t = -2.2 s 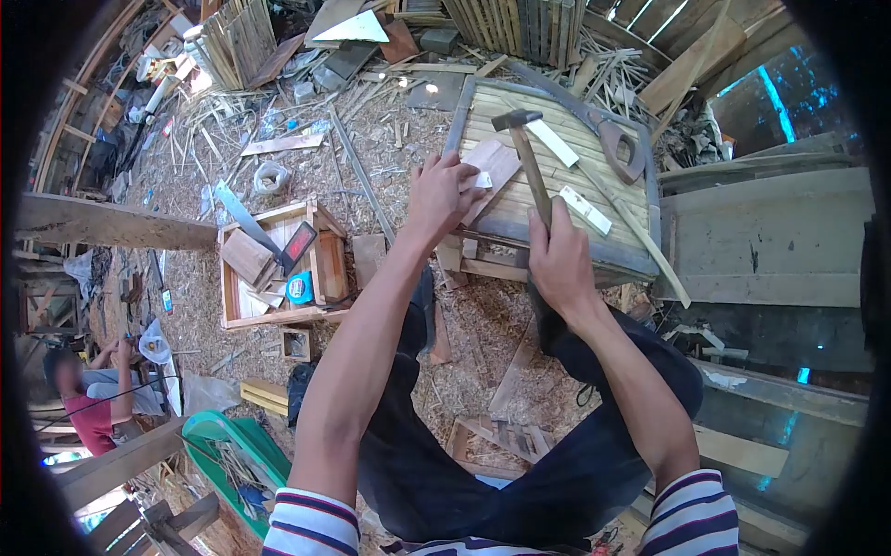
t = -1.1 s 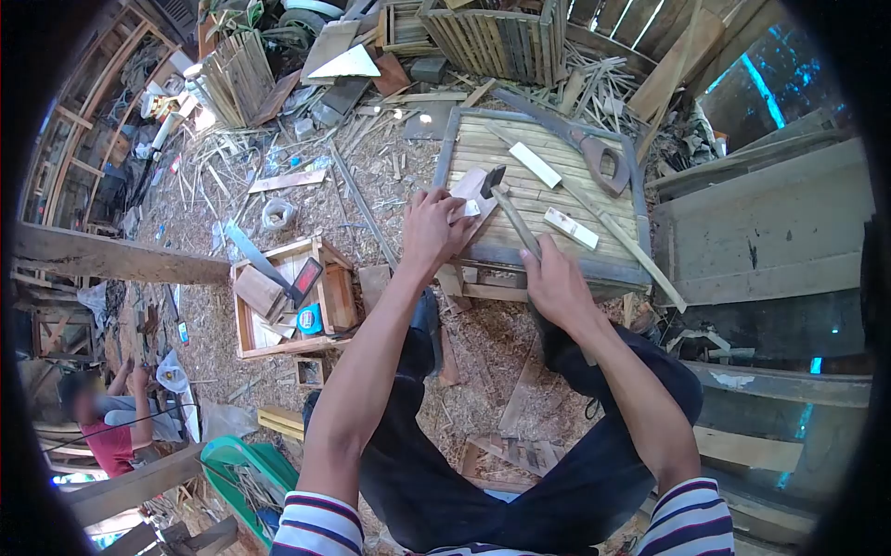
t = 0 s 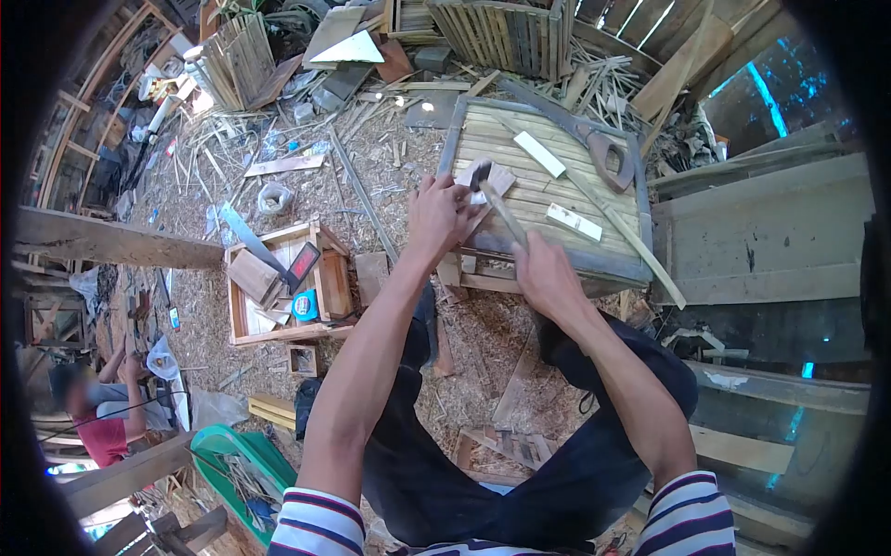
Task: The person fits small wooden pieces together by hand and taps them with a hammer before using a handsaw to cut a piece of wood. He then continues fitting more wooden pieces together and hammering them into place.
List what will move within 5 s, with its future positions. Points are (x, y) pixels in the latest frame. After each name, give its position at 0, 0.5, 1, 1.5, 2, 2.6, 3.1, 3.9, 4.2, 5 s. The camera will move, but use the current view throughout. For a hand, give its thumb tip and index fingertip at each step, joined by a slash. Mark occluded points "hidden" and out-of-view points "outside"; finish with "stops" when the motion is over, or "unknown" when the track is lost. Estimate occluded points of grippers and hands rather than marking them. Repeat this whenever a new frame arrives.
wooden-handled hammer: (517, 232) (531, 202) (519, 235) (531, 225) (590, 203) (574, 181) (570, 170) (569, 163) (567, 165) (565, 179)
short pale wooden slat: (472, 199) (471, 198) (470, 198) (475, 197) (476, 199) (478, 184) (469, 176) (466, 158) (467, 159) (458, 188)
short pale wooden slat with dark marks: (574, 221) (574, 221) (574, 221) (574, 221) (577, 216) (555, 175) (521, 158) (521, 154) (522, 156) (514, 163)
left hand: (478, 210)/(467, 193) (477, 212)/(467, 194) (481, 208)/(471, 190) (478, 211)/(468, 193) (480, 210)/(471, 191) (476, 154)/(492, 166) (466, 146)/(487, 149) (477, 164)/(474, 143) (482, 166)/(475, 144) (482, 162)/(484, 165)
right hand: (517, 245)/(531, 247) (525, 227)/(536, 228) (521, 246)/(532, 245) (528, 235)/(542, 240) (581, 223)/(596, 209) (553, 201)/(566, 188) (532, 186)/(538, 167) (529, 182)/(546, 170) (529, 185)/(545, 172) (528, 188)/(532, 183)

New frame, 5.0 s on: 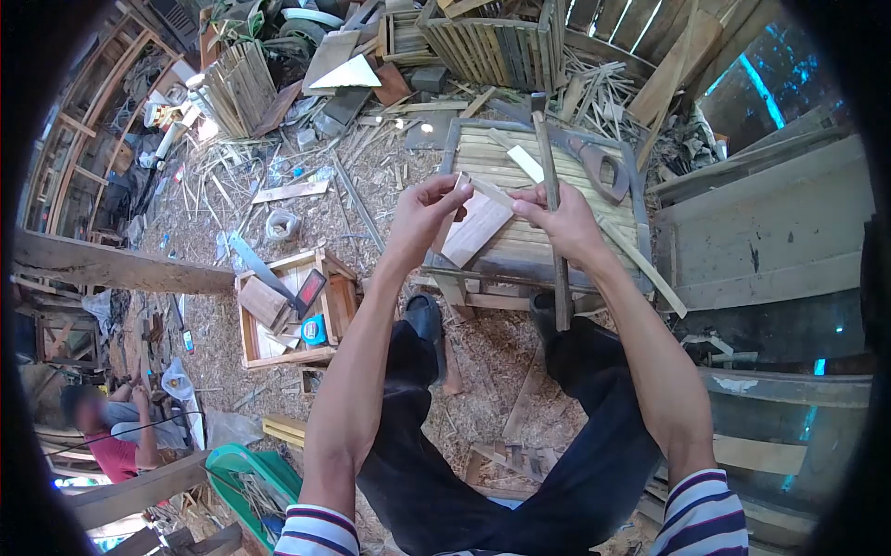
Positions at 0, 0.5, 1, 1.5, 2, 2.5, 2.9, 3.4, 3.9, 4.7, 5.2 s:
wooden-handled hammer: (553, 199) (555, 192) (546, 197) (546, 194) (539, 196) (536, 194) (535, 198) (532, 197) (532, 198) (528, 261) (528, 260)
short pale wooden slat: (448, 215) (447, 219) (453, 189) (452, 190) (450, 190) (446, 188) (449, 193) (449, 201) (445, 200) stops
short pale wooden slat with dark marks: (493, 192) (492, 192) (487, 192) (485, 189) (481, 190) (479, 188) (480, 193) (474, 213) stops
left hand: (468, 189)/(473, 191) (464, 188)/(469, 191) (467, 197)/(463, 181) (467, 203)/(457, 178) (462, 203)/(452, 178) (458, 200)/(448, 175) (461, 204)/(449, 180) (462, 215)/(453, 190) (458, 210)/(451, 185) stops
right hand: (517, 211)/(521, 205) (517, 204)/(527, 182) (509, 208)/(512, 184) (507, 202)/(510, 184) (501, 200)/(504, 186) (498, 200)/(501, 185) (499, 201)/(503, 187) (504, 211)/(512, 196) (519, 202)/(535, 195) (511, 241)/(508, 271) (508, 240)/(515, 271)

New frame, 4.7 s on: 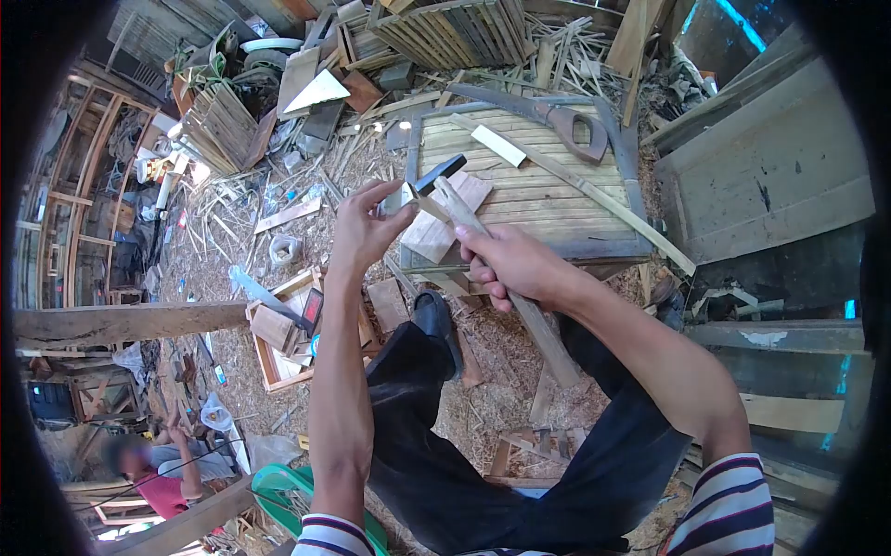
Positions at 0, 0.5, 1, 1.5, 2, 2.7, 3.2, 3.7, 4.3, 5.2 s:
wooden-handled hammer: (487, 247) (486, 246) (484, 246) (483, 242) (478, 232) (484, 234) (473, 224) (474, 232) (474, 224) (477, 221)
short pale wooden slat: (397, 199) (396, 198) (398, 199) (395, 198) (397, 197) (410, 197) (411, 197) (414, 196) stops
right hand: (463, 231)/(469, 261) (459, 230)/(474, 261) (458, 230)/(477, 264) (459, 232)/(472, 268) (472, 242)/(492, 237) (477, 240)/(497, 239) (464, 233)/(485, 242) (463, 242)/(487, 247) (465, 239)/(488, 242) (468, 233)/(486, 232)

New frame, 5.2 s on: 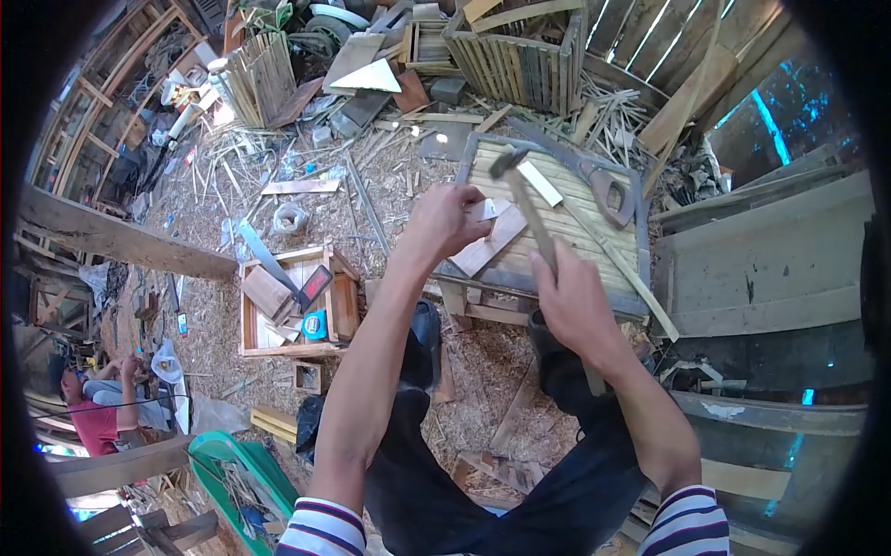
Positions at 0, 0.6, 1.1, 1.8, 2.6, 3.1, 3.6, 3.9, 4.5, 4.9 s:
wooden-handled hammer: (546, 250) (547, 251) (539, 269) (540, 270) (541, 257) (551, 256) (542, 270) (545, 269) (553, 229) (570, 228)
short pale wooden slat with dark marks: (489, 231) (490, 231) hidden hidden hidden hidden hidden hidden (526, 229) (529, 227)
left hand: (485, 225)/(475, 201) (485, 226)/(475, 203) (490, 225)/(481, 201) (490, 225)/(481, 201) (487, 224)/(480, 201) (484, 224)/(479, 203) (489, 228)/(480, 206) (489, 226)/(482, 201) (508, 225)/(499, 195) (509, 218)/(514, 190)
right hand: (538, 258)/(548, 261) (537, 262)/(549, 270) (539, 272)/(549, 275) (534, 274)/(543, 276) (530, 267)/(541, 273) (545, 258)/(553, 269) (536, 269)/(544, 274) (538, 270)/(549, 272) (522, 254)/(547, 235) (525, 251)/(549, 238)

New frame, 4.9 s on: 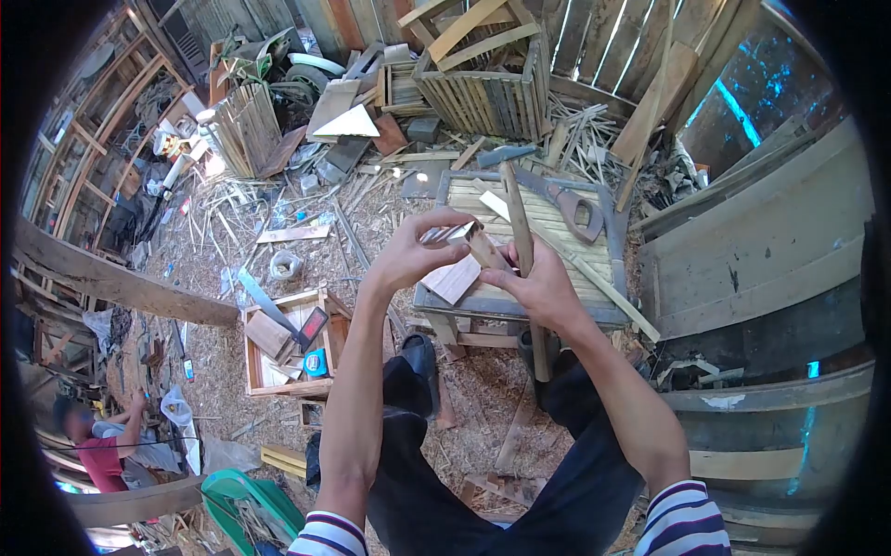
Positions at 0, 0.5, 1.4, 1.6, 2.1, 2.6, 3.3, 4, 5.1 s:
wooden-handled hammer: (525, 250) (542, 252) (550, 232) (593, 231) (576, 239) (561, 240) (524, 267) (499, 264) (500, 284)
short pale wooden slat: (451, 235) (476, 208) (488, 185) (477, 193) (482, 221) (487, 239) (485, 260) (435, 239) (434, 250)
short pale wooden slat with dark marks: (487, 254) (495, 253) (475, 245) (454, 249) (439, 262) (429, 269) (459, 241) (464, 252) (447, 271)
left hand: (467, 249)/(472, 224) (471, 236)/(474, 200) (454, 213)/(459, 207) (439, 214)/(449, 209) (445, 220)/(451, 222) (453, 232)/(452, 230) (466, 237)/(464, 228) (441, 255)/(430, 234) (445, 263)/(431, 246)
right hand: (485, 276)/(508, 261) (498, 258)/(525, 254) (513, 232)/(527, 231) (567, 210)/(575, 217) (549, 216)/(550, 218) (530, 229)/(538, 234) (483, 266)/(490, 259) (475, 271)/(482, 268) (508, 310)/(524, 311)

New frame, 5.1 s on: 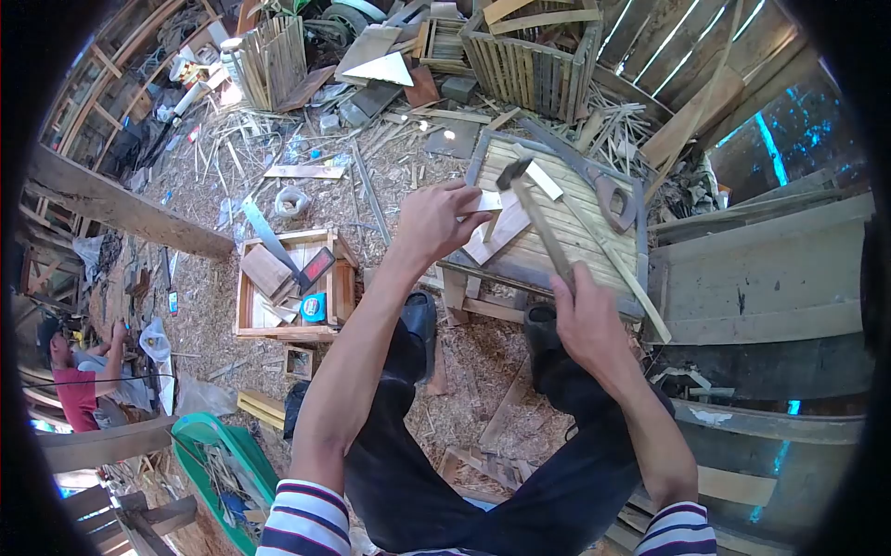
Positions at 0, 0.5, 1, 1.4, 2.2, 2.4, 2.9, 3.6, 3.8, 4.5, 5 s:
wooden-handled hammer: (553, 250) (551, 251) (572, 231) (547, 261) (553, 257) (544, 263) (563, 245) (558, 255) (550, 262) (545, 262) (575, 223)
right hand: (558, 279)/(571, 284) (561, 280)/(575, 282) (571, 271)/(585, 272) (561, 286)/(573, 286) (561, 283)/(575, 287) (550, 290)/(562, 291) (569, 280)/(583, 279) (567, 283)/(576, 283) (557, 289)/(568, 289) (549, 289)/(564, 291) (578, 265)/(590, 268)

